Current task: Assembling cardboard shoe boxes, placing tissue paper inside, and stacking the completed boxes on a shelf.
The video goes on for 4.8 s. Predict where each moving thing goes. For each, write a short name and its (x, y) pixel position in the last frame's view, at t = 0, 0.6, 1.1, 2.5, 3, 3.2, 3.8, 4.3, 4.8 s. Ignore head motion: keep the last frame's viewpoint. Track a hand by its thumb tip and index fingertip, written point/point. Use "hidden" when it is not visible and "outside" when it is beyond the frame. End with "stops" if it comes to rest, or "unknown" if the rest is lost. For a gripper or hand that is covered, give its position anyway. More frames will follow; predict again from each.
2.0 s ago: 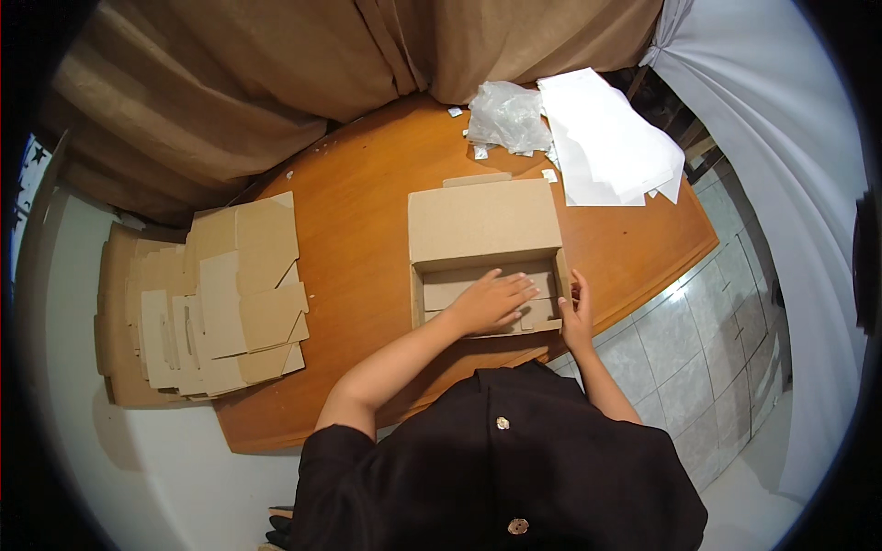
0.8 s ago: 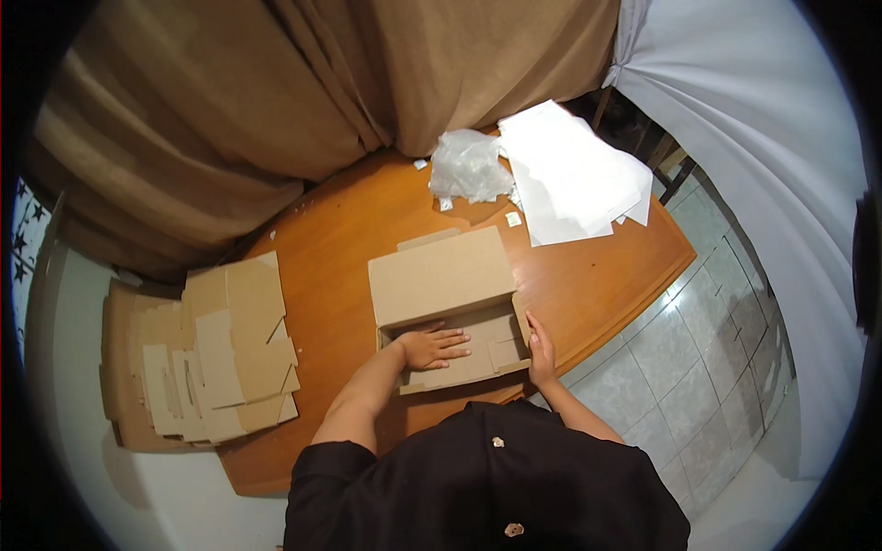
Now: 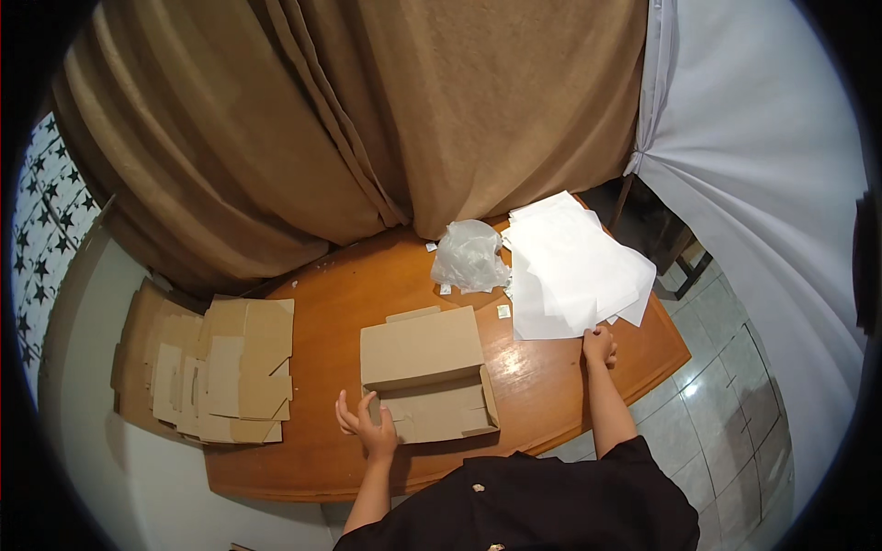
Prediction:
white tissue paper sheet: (568, 273) (583, 459) (619, 480) (412, 388) (417, 393) (421, 395) (444, 414) (430, 412) (424, 412)
small white silica gel packet: hidden hidden hidden (506, 302) (506, 302) (506, 302) (515, 298) (518, 295) (456, 350)
left hand: (381, 411)/(371, 399) (596, 447)/(620, 417) (616, 438)/(613, 425) (366, 335)/(367, 332) (425, 376)/(430, 351) (446, 418)/(465, 399) (458, 425)/(475, 412) (429, 451)/(437, 441) (416, 445)/(415, 441)
right hand: (586, 333)/(594, 333) (609, 478)/(610, 466) (656, 491)/(696, 461) (477, 405)/(485, 409) (478, 410)/(487, 410) (485, 405)/(492, 397) (516, 309)/(525, 301) (522, 308)/(530, 307) (476, 362)/(480, 357)

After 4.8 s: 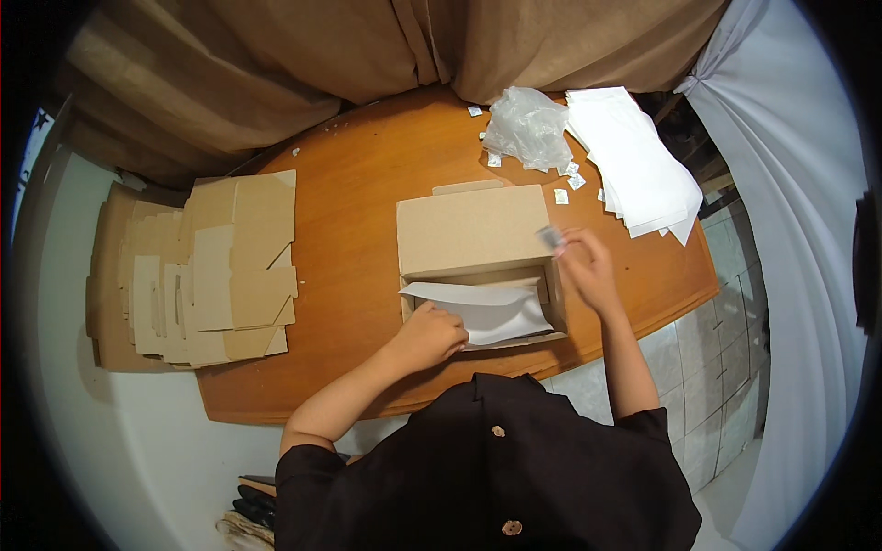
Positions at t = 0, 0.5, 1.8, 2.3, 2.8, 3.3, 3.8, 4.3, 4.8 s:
brown cardboard shoe box: (480, 284) (480, 284) (480, 284) (480, 284) (483, 279) (485, 297) (482, 301) (481, 298) (475, 303)
small white silica gel packet: (551, 240) (515, 278) hidden (498, 298) (476, 302) (476, 302) hidden hidden hidden
left hand: (464, 351)/(462, 346) (452, 337)/(453, 334) (468, 314)/(461, 305) (460, 294)/(459, 284) (427, 334)/(425, 319) (433, 343)/(433, 333) (443, 338)/(403, 302) (437, 341)/(416, 316) (453, 340)/(414, 329)
right hand: (557, 255)/(560, 249) (527, 281)/(526, 280) (541, 315)/(540, 307) (505, 305)/(504, 299) (553, 223)/(583, 200) (559, 264)/(590, 227) (521, 339)/(562, 294) (561, 308)/(568, 283) (537, 294)/(537, 269)

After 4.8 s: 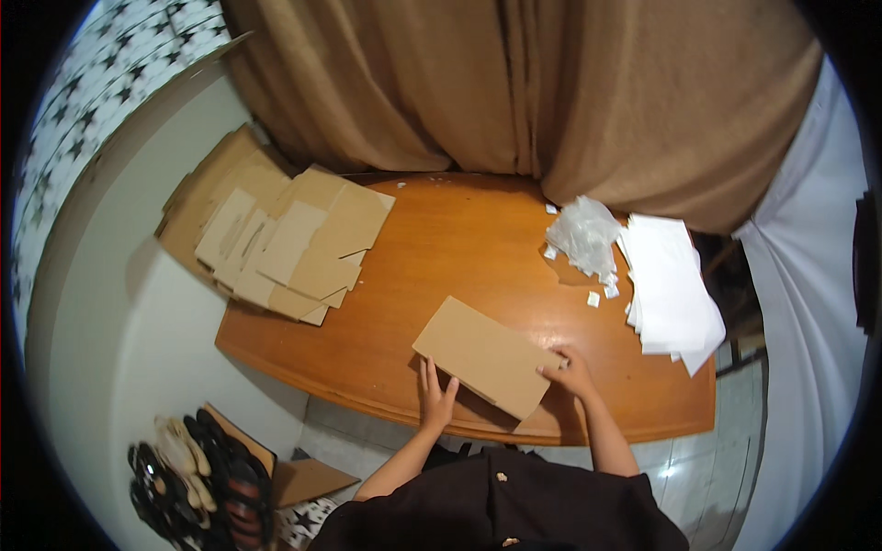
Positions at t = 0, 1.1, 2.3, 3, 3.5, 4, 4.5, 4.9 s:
brown cardboard shoe box: (488, 358) outside hidden hidden hidden hidden hidden hidden
left hand: (456, 379)/(430, 357) outside unknown
right hand: (542, 372)/(550, 353) outside unknown

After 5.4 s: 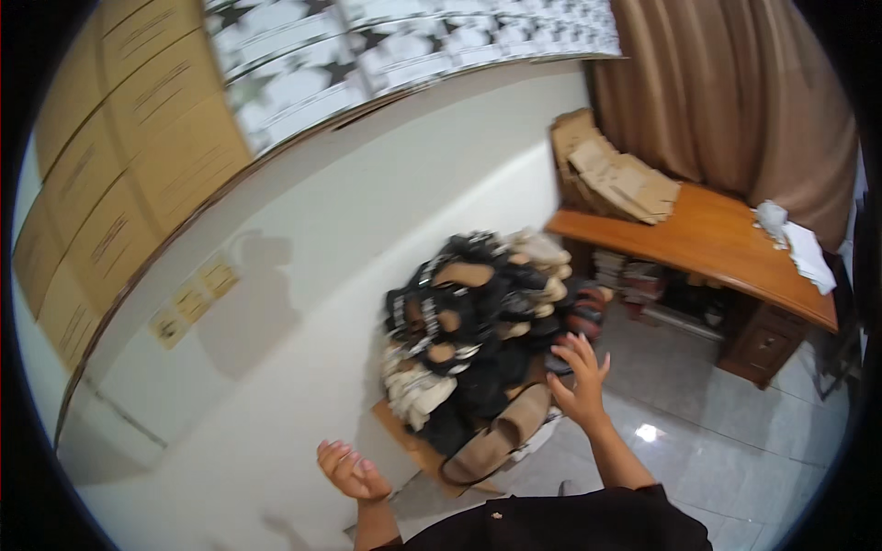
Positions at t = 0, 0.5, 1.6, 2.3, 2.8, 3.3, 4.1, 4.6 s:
brown cardboard shoe box: (645, 189) (645, 189) (645, 189) (645, 190) (672, 178) (696, 195) (725, 244) (716, 259)
left hand: (369, 463)/(359, 455) (613, 341)/(612, 330) (645, 222)/(646, 209) (667, 227)/(665, 223) (655, 180)/(651, 187) (664, 176)/(664, 185) (687, 210)/(691, 222) (681, 238)/(691, 249)
right hand: (551, 379)/(554, 355) (703, 353)/(709, 337) (689, 244)/(690, 236) (691, 242)/(690, 237) (710, 243)/(714, 238) (742, 276)/(734, 280) (766, 269)/(752, 270) (748, 259)/(744, 267)

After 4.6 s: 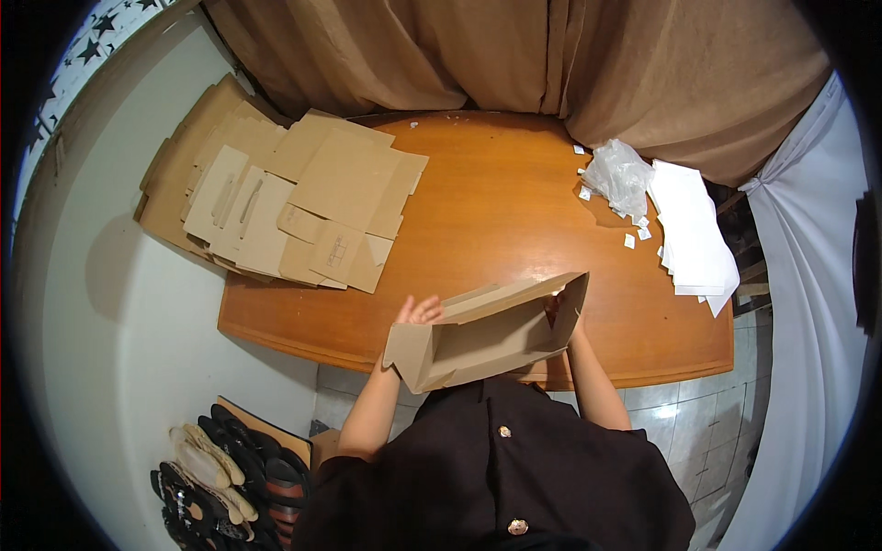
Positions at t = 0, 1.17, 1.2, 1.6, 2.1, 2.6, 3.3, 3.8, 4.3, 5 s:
brown cardboard shoe box: (485, 335) (510, 315) (505, 317) (507, 321) (507, 295) (506, 291) (517, 290) (509, 287) stops
left hand: (408, 298)/(438, 299) (442, 251)/(462, 262) (438, 255)/(459, 265) (442, 270)/(459, 276) (419, 254)/(430, 249) (516, 338)/(519, 307) (495, 313)/(475, 290) (472, 309)/(465, 286) (479, 305)/(471, 283) (419, 259)/(398, 239)
right hand: (570, 285)/(560, 300) (588, 284)/(570, 290) (585, 284)/(567, 292) (580, 285)/(568, 290) (606, 270)/(595, 268) (586, 293)/(594, 258) (600, 300)/(597, 277) (588, 296)/(595, 273) (553, 301)/(551, 291) (570, 276)/(569, 261)

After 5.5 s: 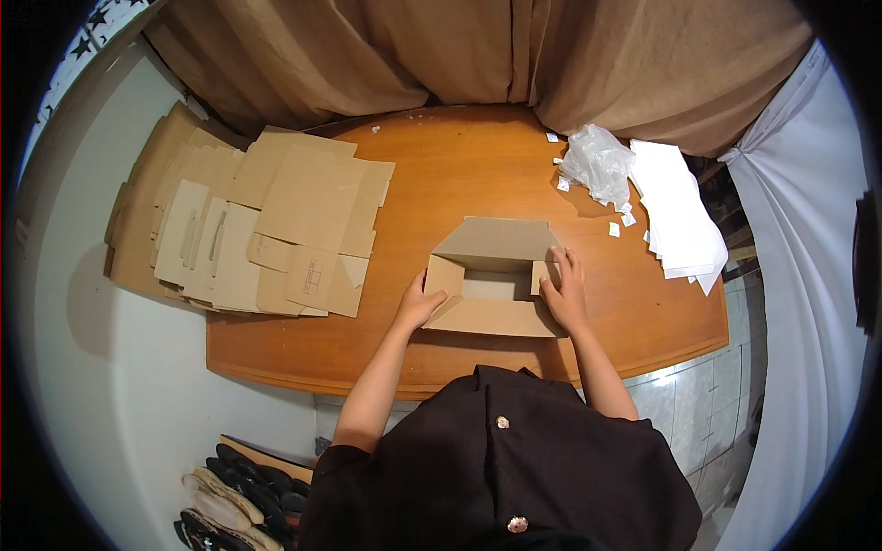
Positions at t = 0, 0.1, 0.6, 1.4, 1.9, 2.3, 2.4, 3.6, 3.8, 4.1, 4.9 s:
brown cardboard shoe box: (496, 285) (498, 287) (495, 296) (497, 297) (502, 263) (502, 283) (502, 283) (498, 278) (499, 278) (496, 268) (505, 259)
left hand: (449, 291)/(429, 269) (450, 295)/(434, 274) (438, 267)/(433, 257) (433, 261)/(441, 269) (433, 301)/(419, 271) (430, 315)/(427, 295) (427, 298)/(424, 271) (498, 322)/(486, 295) (498, 330)/(486, 299) (499, 322)/(487, 291) (594, 315)/(586, 280)
right hand: (545, 280)/(549, 256) (551, 279)/(562, 250) (549, 294)/(546, 274) (570, 270)/(565, 273) (595, 288)/(590, 292) (579, 313)/(586, 300) (572, 310)/(582, 292) (515, 313)/(523, 296) (504, 321)/(530, 289) (505, 312)/(529, 278) (660, 283)/(671, 265)

